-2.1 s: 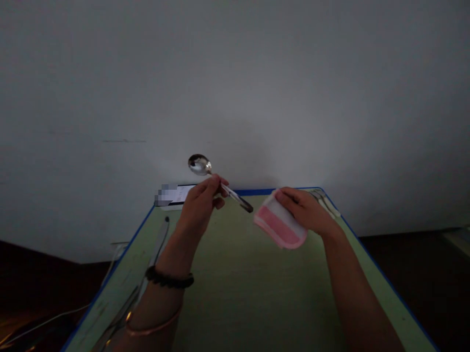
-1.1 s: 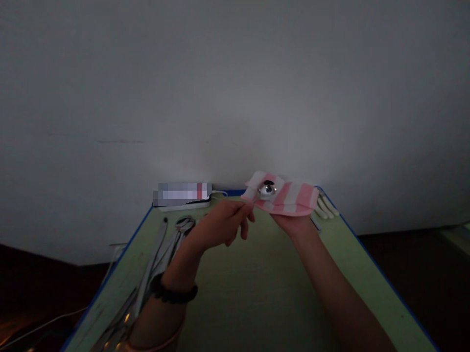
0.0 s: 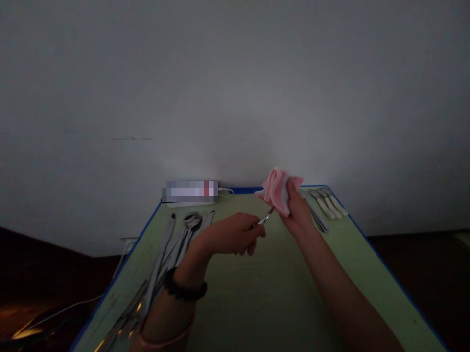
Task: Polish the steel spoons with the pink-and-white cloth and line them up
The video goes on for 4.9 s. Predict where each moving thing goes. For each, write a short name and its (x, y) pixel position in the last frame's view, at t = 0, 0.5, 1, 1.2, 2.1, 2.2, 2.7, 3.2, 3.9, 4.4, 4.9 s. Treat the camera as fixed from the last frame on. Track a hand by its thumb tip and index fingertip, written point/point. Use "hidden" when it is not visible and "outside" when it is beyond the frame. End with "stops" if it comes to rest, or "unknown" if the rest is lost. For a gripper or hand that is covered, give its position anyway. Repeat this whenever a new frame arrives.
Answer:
long steel spoon: (267, 217) (272, 214) (252, 201) (253, 213) (247, 211) (239, 205) (237, 198) (248, 178) (262, 190) (257, 180) (249, 181)
pink-and-white striped cloth: (278, 191) (281, 191) (273, 198) (285, 223) (275, 200) (272, 191) (276, 200) (268, 206) (269, 209) (262, 210) (247, 212)
left hand: (265, 230)/(265, 242) (271, 225)/(268, 241) (244, 208)/(244, 219) (238, 215)/(242, 222) (237, 212)/(236, 224) (224, 206)/(224, 217) (218, 202)/(217, 214) (243, 203)/(231, 209) (245, 213)/(248, 210) (244, 204)/(241, 204) (237, 201)/(231, 206)
right hand: (290, 179)/(277, 179) (291, 183)/(279, 187) (276, 195)/(272, 192) (282, 219)/(273, 213) (285, 187)/(271, 195) (291, 178)/(273, 178) (285, 180)/(265, 179) (274, 191)/(256, 189) (268, 191)/(251, 197) unknown

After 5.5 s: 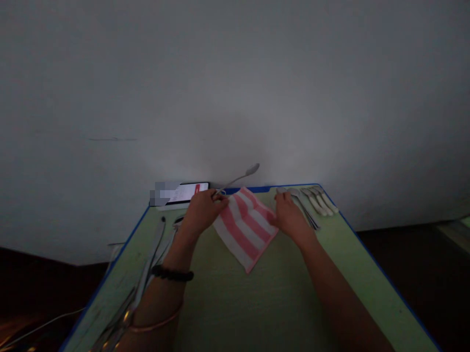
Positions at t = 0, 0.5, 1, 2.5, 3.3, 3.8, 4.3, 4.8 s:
long steel spoon: (236, 180) (247, 187) (251, 191) (251, 198) (251, 207) (248, 208) (242, 203) (234, 202)
pink-and-white striped cloth: (247, 227) (248, 216) (249, 218) (246, 214) (244, 215) (242, 227) (248, 224) (285, 190)
left hand: (228, 200)/(223, 204) (235, 206)/(229, 209) (239, 209)/(234, 213) (239, 213)/(233, 218) (240, 218)/(232, 227) (239, 215)/(233, 226) (233, 205)/(232, 220) (224, 203)/(221, 222)
right hand: (276, 219)/(274, 198) (246, 241)/(239, 225) (250, 243)/(244, 231) (250, 251)/(248, 230) (256, 232)/(253, 223) (256, 231)/(258, 234) (262, 221)/(260, 207) (288, 185)/(291, 182)

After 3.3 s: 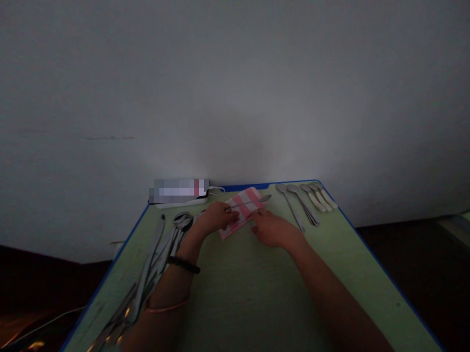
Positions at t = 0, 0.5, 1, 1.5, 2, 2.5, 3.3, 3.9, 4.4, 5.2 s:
long steel spoon: (248, 203) (245, 205) (239, 200) (230, 198) (234, 191) (254, 198) (251, 208) (253, 209) (245, 203) (252, 196)
pink-and-white striped cloth: (242, 211) (240, 224) (246, 220) (281, 186) (260, 182) (265, 177) (267, 179) (262, 182) (261, 180) (281, 184)
left hand: (237, 215)/(230, 224) (237, 211)/(231, 223) (230, 202)/(229, 216) (220, 200)/(218, 218) (225, 196)/(218, 214) (252, 210)/(244, 223) (248, 217)/(252, 226) (255, 222)/(253, 235) (244, 210)/(244, 225) (241, 213)/(242, 230)
right hand: (254, 228)/(251, 220) (254, 227)/(256, 231) (260, 217)/(258, 203) (284, 180)/(288, 177) (267, 185)/(265, 193) (279, 175)/(273, 176) (276, 182)/(272, 174) (263, 185)/(262, 180) (275, 173)/(265, 165) (289, 168)/(275, 168)

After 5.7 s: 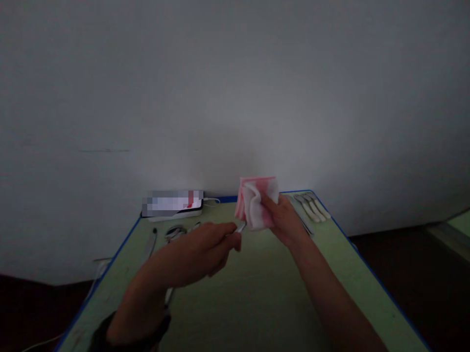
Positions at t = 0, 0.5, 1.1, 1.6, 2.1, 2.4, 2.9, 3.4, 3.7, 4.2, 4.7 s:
long steel spoon: (242, 226) (241, 245) (243, 244) (244, 213) (236, 212) (242, 232) (240, 235) (259, 214) (245, 209) (256, 221) (255, 236)
pink-and-white striped cloth: (257, 201) (274, 254) (267, 265) (273, 196) (258, 199) (273, 243) (270, 238) (276, 188) (266, 198) (296, 223) (305, 229)
left hand: (239, 236)/(235, 254) (233, 246)/(215, 267) (244, 253)/(240, 266) (231, 225)/(229, 237) (232, 221)/(228, 232) (227, 238)/(212, 254) (231, 239)/(216, 257) (256, 224)/(251, 236) (241, 221)/(239, 231) (220, 236)/(235, 222) (215, 246)/(222, 246)
right hand: (262, 195)/(256, 196) (272, 250)/(261, 250) (261, 262)/(262, 264) (281, 186)/(272, 191) (262, 194)/(257, 193) (273, 238)/(260, 229) (273, 233)/(263, 228) (281, 185)/(275, 184) (268, 196)/(265, 187) (299, 218)/(286, 211) (305, 223)/(290, 217)

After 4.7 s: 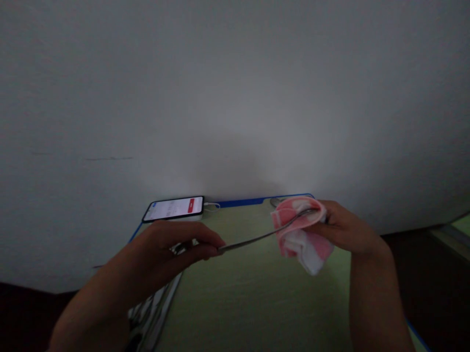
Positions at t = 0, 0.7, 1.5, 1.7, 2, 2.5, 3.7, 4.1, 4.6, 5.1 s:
long steel spoon: (253, 240) (252, 258) (250, 260) (248, 258) (244, 265) (244, 265) (244, 245) (259, 226) (244, 256) (245, 255)
pink-and-white striped cloth: (303, 233) (300, 247) (293, 261) (293, 275) (283, 281) (271, 282) (290, 252) (287, 211) (283, 280) (271, 277)
left hand: (214, 250)/(221, 249) (215, 269)/(220, 270) (214, 260)/(229, 258) (217, 258)/(230, 254) (227, 263)/(232, 272) (240, 269)/(238, 281) (215, 246)/(206, 258) (246, 237)/(246, 252) (236, 252)/(231, 270) (242, 251)/(229, 271)
right hand: (303, 226)/(288, 220) (296, 242)/(281, 234) (293, 259)/(281, 257) (289, 273)/(280, 269) (279, 278)/(270, 276) (265, 277)/(262, 280) (285, 247)/(275, 245) (288, 204)/(279, 204) (273, 270)/(269, 271) (263, 268)/(264, 272)

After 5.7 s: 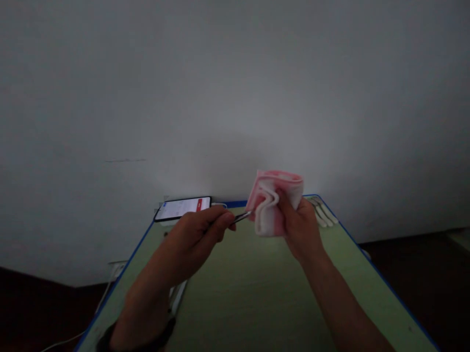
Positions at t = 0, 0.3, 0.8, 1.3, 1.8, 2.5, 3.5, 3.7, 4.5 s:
long steel spoon: (243, 215) (244, 213) (247, 218) (239, 246) (240, 224) (254, 216) (259, 217) stops
pink-and-white striped cloth: (274, 201) (265, 203) (282, 212) (266, 266) (274, 215) (269, 196) (286, 191) (274, 196) (285, 196)
left hand: (230, 221)/(231, 232) (242, 218)/(242, 229) (227, 231)/(235, 227) (232, 242)/(234, 254) (223, 227)/(217, 243) (252, 223)/(246, 238) (248, 226)/(246, 239) (262, 225)/(264, 232) (255, 224)/(254, 238)
right hand: (280, 193)/(270, 197) (272, 195)/(265, 195) (282, 208)/(276, 197) (263, 261)/(256, 261) (274, 210)/(269, 206) (276, 192)/(269, 193) (294, 188)/(282, 192) (284, 192)/(274, 198) (289, 190)/(285, 187)

